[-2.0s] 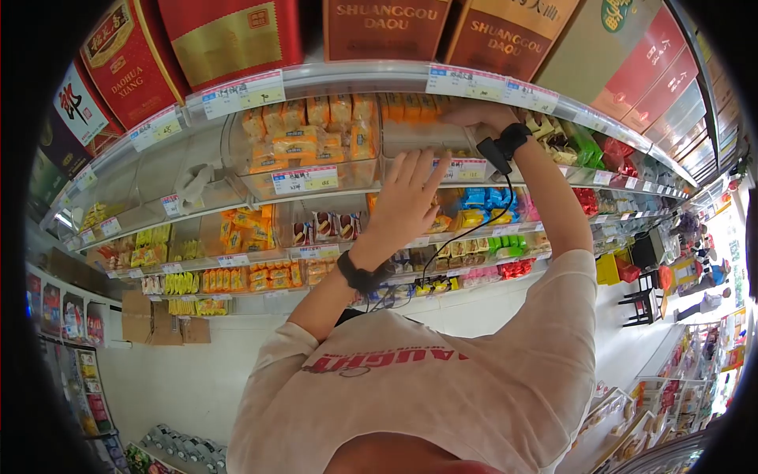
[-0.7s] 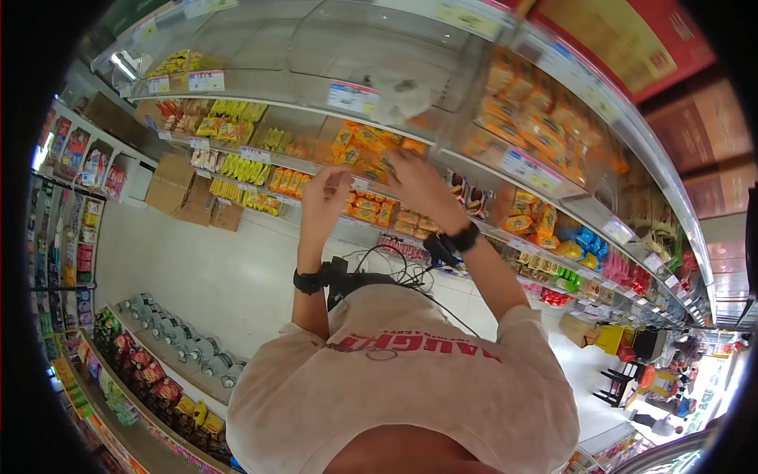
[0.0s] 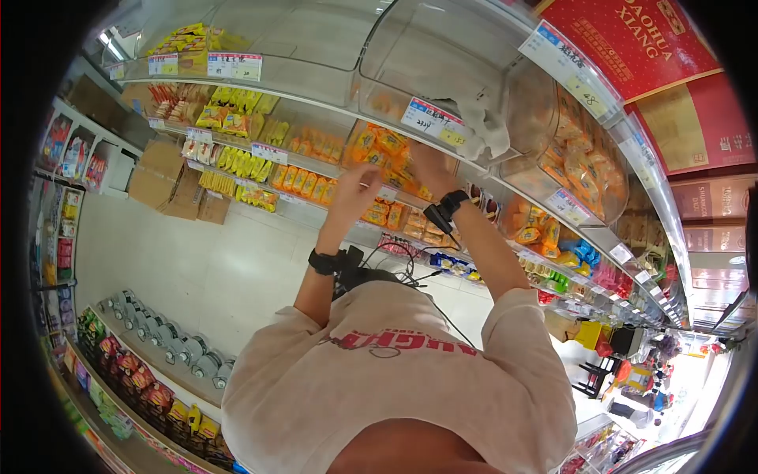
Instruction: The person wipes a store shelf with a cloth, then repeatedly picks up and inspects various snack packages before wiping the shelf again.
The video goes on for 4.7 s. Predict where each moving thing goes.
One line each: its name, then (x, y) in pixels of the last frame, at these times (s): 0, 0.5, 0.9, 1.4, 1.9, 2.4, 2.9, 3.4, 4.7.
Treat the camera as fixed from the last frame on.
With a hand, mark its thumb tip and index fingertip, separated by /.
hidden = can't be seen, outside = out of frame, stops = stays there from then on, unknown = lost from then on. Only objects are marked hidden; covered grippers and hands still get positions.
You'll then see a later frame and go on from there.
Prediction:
orange snack packet: (397, 160) (380, 167) (359, 165) (375, 170) (376, 176) (363, 183) (355, 184) (388, 186) (598, 282)
orange snack packet: hidden hidden hidden (419, 158) (393, 160) (369, 173) (361, 175) (402, 183) (619, 302)
orange snack packet: hidden hidden hidden hidden hidden hidden (408, 166) (430, 192) (615, 320)
left hand: (379, 178)/(379, 171) (375, 171)/(368, 153) (359, 167)/(353, 156) (368, 164)/(371, 156) (355, 155)/(374, 154) (365, 177)/(362, 163) (355, 180)/(350, 169) (399, 188)/(394, 173) (602, 289)/(597, 268)
right hand: (416, 159)/(413, 136) (419, 153)/(424, 136) (425, 161)/(427, 143) (430, 164)/(431, 149) (413, 163)/(408, 152) (388, 165)/(388, 162) (405, 133)/(408, 128) (431, 205)/(438, 183) (608, 330)/(625, 305)

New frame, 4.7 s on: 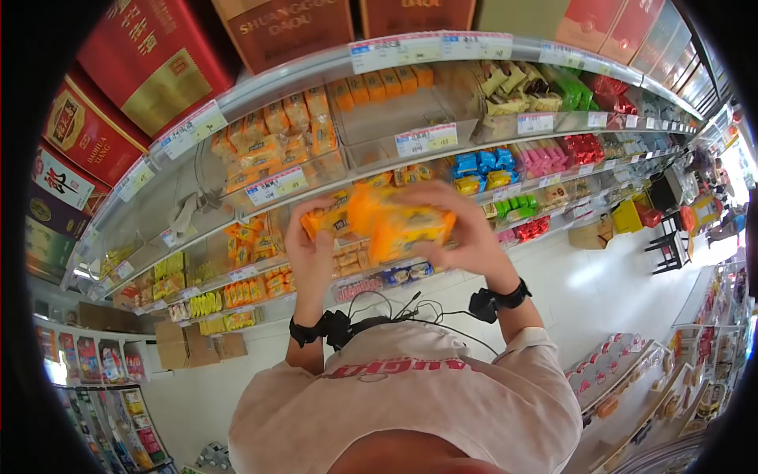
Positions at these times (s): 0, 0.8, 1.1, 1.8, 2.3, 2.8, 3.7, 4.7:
orange snack packet: (330, 218) (346, 236) (356, 231) (359, 220) (355, 219) (350, 221) (350, 226) (357, 222)
orange snack packet: (381, 209) (355, 97) (355, 101) (347, 115) stops
orange snack packet: (411, 231) (365, 113) (365, 118) (383, 126) (379, 125) (361, 133) (378, 130) (356, 131)
left hand: (330, 222)/(328, 204) (345, 237)/(345, 228) (357, 227)/(356, 220) (360, 217)/(357, 212) (357, 216)/(354, 211) (353, 217)/(350, 211) (353, 224)/(351, 217) (360, 220)/(358, 213)
right hand: (416, 250)/(403, 200) (347, 109)/(372, 104) (357, 116)/(376, 108) (372, 130)/(381, 121) (360, 125)/(380, 114) (351, 131)/(358, 116) (365, 120)/(386, 108) (348, 141)/(375, 131)

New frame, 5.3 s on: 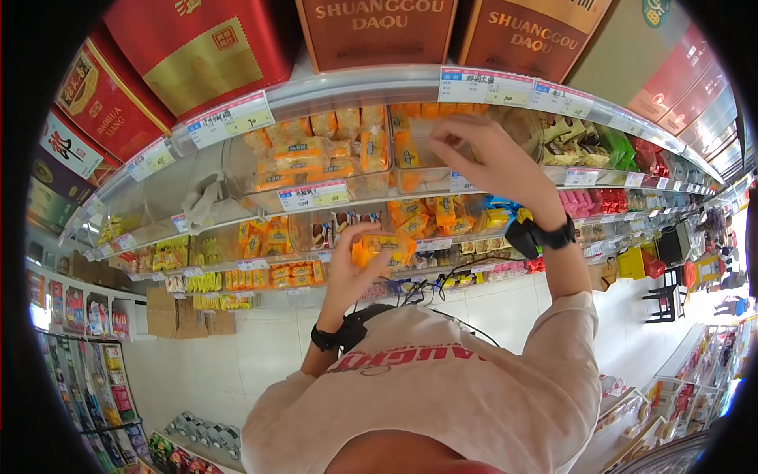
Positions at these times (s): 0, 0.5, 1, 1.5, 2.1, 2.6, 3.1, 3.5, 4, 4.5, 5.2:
orange snack packet: (383, 250) (412, 234) (485, 123) (494, 118) (487, 138) (485, 147) (489, 134) stops
orange snack packet: hidden hidden hidden hidden hidden hidden hidden hidden hidden (279, 239) (257, 241)
left hand: (386, 255)/(378, 233) (410, 251)/(399, 203) (464, 209)/(465, 165) (466, 213)/(464, 163) (465, 209)/(461, 161) (463, 206)/(465, 160) (467, 200)/(475, 159) (380, 236)/(374, 236) (272, 239)/(265, 225) (279, 246)/(278, 232) (274, 240)/(273, 226)
right hand: (436, 157)/(435, 143) (447, 256)/(424, 220) (492, 136)/(487, 109) (478, 105)/(477, 90) (477, 118)/(481, 111) (473, 129)/(475, 114) (521, 252)/(517, 244) (486, 257)/(481, 250) (310, 280)/(307, 274) (290, 238)/(293, 239) (265, 249)/(252, 232)

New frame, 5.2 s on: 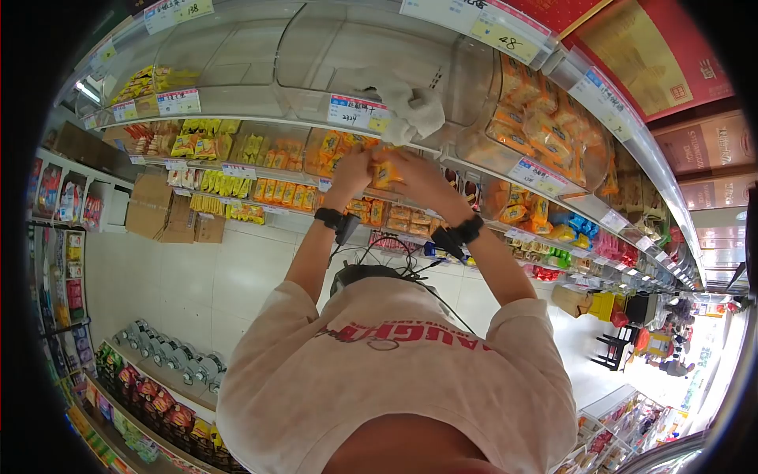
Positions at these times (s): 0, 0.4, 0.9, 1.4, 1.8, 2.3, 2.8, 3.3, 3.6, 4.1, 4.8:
orange snack packet: (385, 169) (440, 200) (567, 268) (621, 293) (626, 284) (615, 261) (666, 230) (626, 197) (622, 194) (657, 229) (657, 229)
orange snack packet: (353, 149) (379, 161) (491, 241) (571, 260) (576, 251) (568, 229) (584, 243) (581, 259) (580, 261) (572, 252) (616, 246)
left hand: (371, 169)/(374, 153) (374, 166)/(376, 149) (491, 255)/(501, 218) (567, 276)/(592, 249) (568, 267)/(596, 239) (558, 243)/(583, 211) (577, 259)/(593, 236) (571, 274)/(598, 252) (569, 275)/(597, 251) (565, 263)/(583, 233) (592, 248)/(605, 226)
right hand: (392, 183)/(385, 157) (440, 221)/(439, 191) (539, 276)/(549, 254) (590, 295)/(605, 291) (592, 285)/(611, 284) (584, 267)/(610, 254) (645, 217)/(657, 201) (622, 191)/(627, 167) (611, 198)/(616, 182) (632, 202)/(632, 199) (629, 250)/(633, 228)

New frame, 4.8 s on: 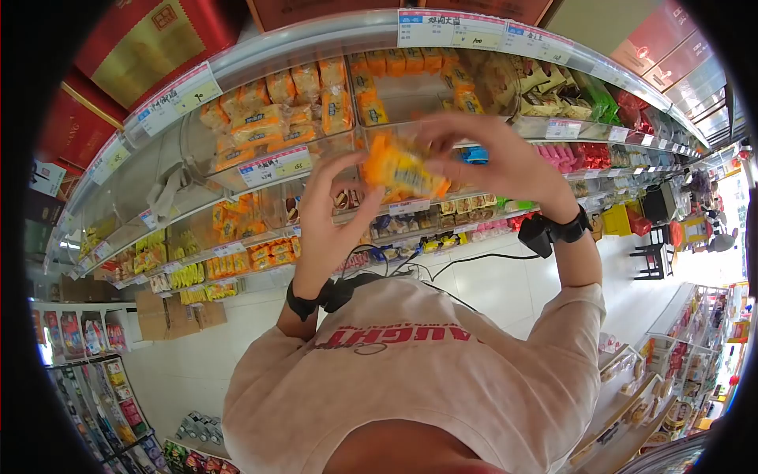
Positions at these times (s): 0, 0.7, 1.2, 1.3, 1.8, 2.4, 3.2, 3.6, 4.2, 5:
orange snack packet: (404, 169) (393, 105) stops
orange snack packet: hidden hidden hidden hidden hidden hidden (211, 236) (197, 264) (195, 264) (251, 251)
orange snack packet: hidden hidden hidden hidden hidden hidden hidden (219, 226) (211, 229) (270, 267)
left hand: (377, 193)/(364, 157) (414, 200)/(416, 189) (326, 215)/(323, 205) (331, 218)/(324, 209) (330, 252)/(319, 249) (220, 260)/(220, 259) (205, 258)/(210, 253) (186, 265)/(192, 258) (185, 266)/(189, 257) (273, 286)/(248, 229)
right hand: (433, 160)/(414, 125) (388, 121)/(396, 88) (404, 96)/(410, 96) (396, 114)/(405, 111) (419, 247)/(412, 240) (238, 253)/(230, 248) (211, 246)/(214, 226) (221, 235)/(216, 218) (216, 241)/(212, 220) (279, 291)/(256, 245)

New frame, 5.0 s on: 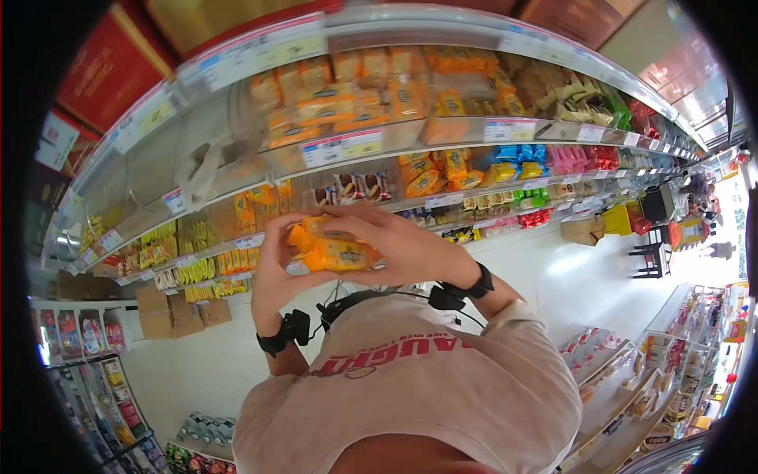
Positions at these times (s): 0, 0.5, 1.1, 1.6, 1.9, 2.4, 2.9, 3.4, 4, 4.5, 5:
orange snack packet: (310, 237) (528, 138) (491, 67) (466, 88) (470, 98) stops
orange snack packet: (341, 252) (531, 175) (485, 92) (478, 93) (478, 92) (478, 94) (478, 97) (478, 99) hidden hidden hidden
orange snack packet: hidden hidden hidden hidden hidden hidden hidden hidden hidden (265, 195) (283, 232)
left hand: (333, 274)/(306, 213) (493, 207)/(490, 147) (490, 142)/(474, 114) (481, 142)/(477, 123) (480, 141)/(480, 119) (480, 137)/(482, 117) (477, 142)/(479, 117) (456, 179)/(455, 149) (264, 213)/(257, 211) (277, 193)/(262, 187) (278, 242)/(273, 213)
right hand: (348, 279)/(327, 228) (533, 200)/(544, 129) (483, 82)/(498, 55) (465, 94)/(474, 85) (480, 82)/(484, 88) (484, 82)/(477, 77) (488, 80)/(484, 79) (473, 93)/(470, 86) (468, 90)/(469, 90) (474, 96)/(476, 95) (481, 76)/(484, 63)

